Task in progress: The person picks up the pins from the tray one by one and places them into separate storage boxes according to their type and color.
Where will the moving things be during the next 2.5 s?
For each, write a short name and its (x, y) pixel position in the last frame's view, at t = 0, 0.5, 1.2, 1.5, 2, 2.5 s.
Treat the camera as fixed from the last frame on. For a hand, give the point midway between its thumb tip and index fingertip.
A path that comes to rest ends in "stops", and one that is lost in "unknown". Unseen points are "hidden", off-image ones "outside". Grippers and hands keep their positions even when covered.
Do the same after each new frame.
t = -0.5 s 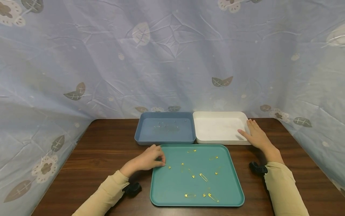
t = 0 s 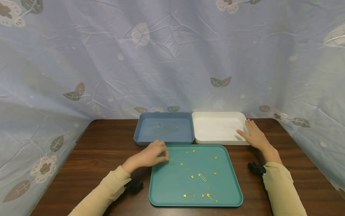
gold safety pin: (171, 161) (187, 146) (199, 127) (203, 123) (206, 117) (204, 128)
left hand: (167, 160) (181, 146) (195, 128) (199, 124) (202, 118) (203, 117)

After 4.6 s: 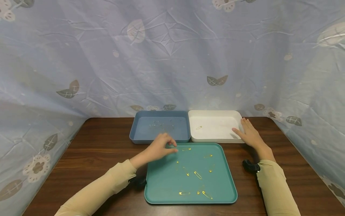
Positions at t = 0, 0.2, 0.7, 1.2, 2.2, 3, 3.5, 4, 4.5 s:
gold safety pin: (177, 165) (177, 165) (177, 165) (177, 165) (181, 164) (186, 149) (193, 138) (198, 124) (203, 115)
left hand: (177, 149) (175, 155) (174, 166) (176, 168) (177, 165) (182, 149) (188, 138) (193, 124) (198, 116)

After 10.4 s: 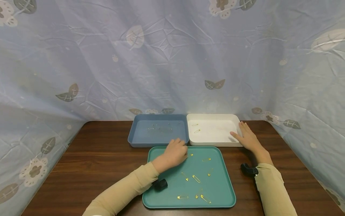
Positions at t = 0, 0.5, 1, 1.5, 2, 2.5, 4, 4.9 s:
gold safety pin: (190, 155) (191, 157) (192, 150) (194, 140) (198, 132) (202, 126) (210, 113) (202, 125)
left hand: (184, 154) (185, 154) (186, 152) (188, 141) (193, 133) (197, 126) (204, 112) (205, 112)

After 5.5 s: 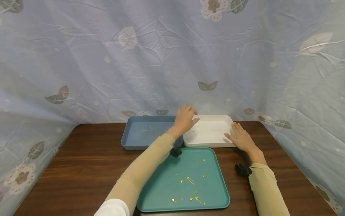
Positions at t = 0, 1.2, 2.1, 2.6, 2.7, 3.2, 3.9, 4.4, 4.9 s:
gold safety pin: (179, 178) (179, 178) (179, 178) (180, 178) (179, 178) (180, 176) (182, 167) (185, 156) (192, 142)
left hand: (198, 116) (188, 145) (180, 173) (176, 176) (176, 176) (175, 174) (178, 165) (182, 155) (187, 141)

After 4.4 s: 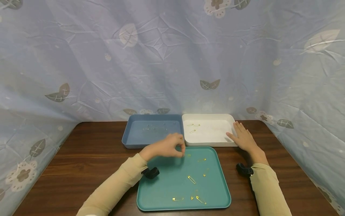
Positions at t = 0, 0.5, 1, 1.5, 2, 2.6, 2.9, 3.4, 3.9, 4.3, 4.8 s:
gold safety pin: (187, 155) (193, 141) (201, 130) (207, 122) (212, 117) (214, 113) (213, 113) (208, 123) stops
left hand: (183, 155) (188, 141) (196, 130) (201, 122) (206, 116) (209, 112) (208, 111) (211, 111) (210, 114) (207, 117) (202, 125)

